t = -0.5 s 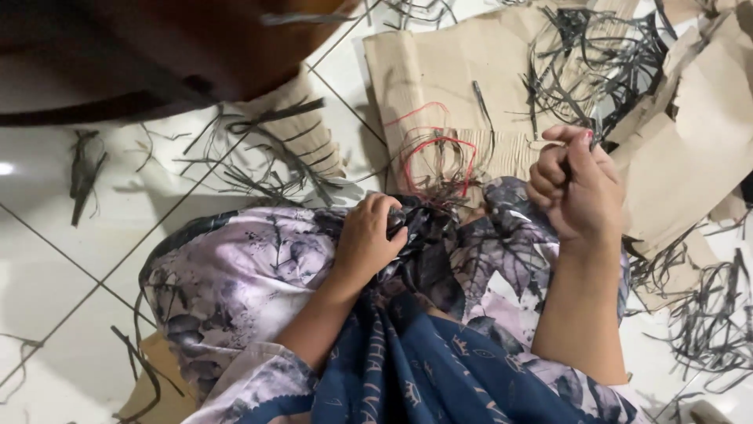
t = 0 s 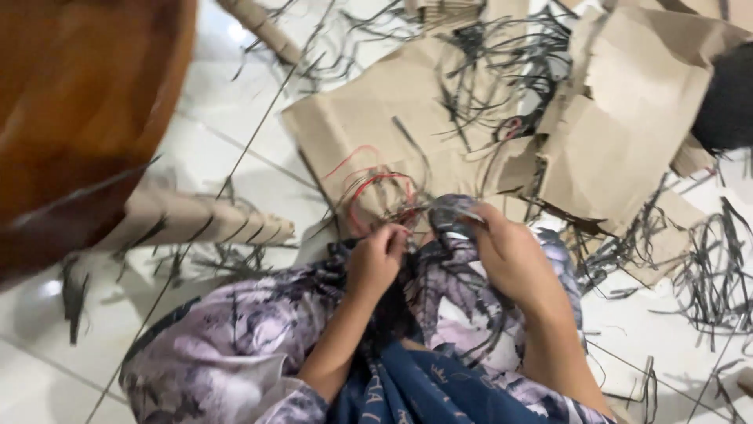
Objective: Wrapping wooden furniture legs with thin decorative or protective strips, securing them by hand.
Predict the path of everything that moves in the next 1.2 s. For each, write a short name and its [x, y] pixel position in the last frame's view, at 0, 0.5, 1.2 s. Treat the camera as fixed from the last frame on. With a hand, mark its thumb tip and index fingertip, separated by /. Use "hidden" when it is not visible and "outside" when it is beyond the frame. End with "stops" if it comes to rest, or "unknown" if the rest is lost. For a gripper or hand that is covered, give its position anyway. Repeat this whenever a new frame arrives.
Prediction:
short black strip: [469, 218] [503, 176] hidden
left hand: [403, 234]/[405, 233] [427, 217]/[430, 209] [421, 226]/[418, 223]
right hand: [471, 228]/[463, 214] [527, 191]/[515, 175] [450, 89]/[496, 43]

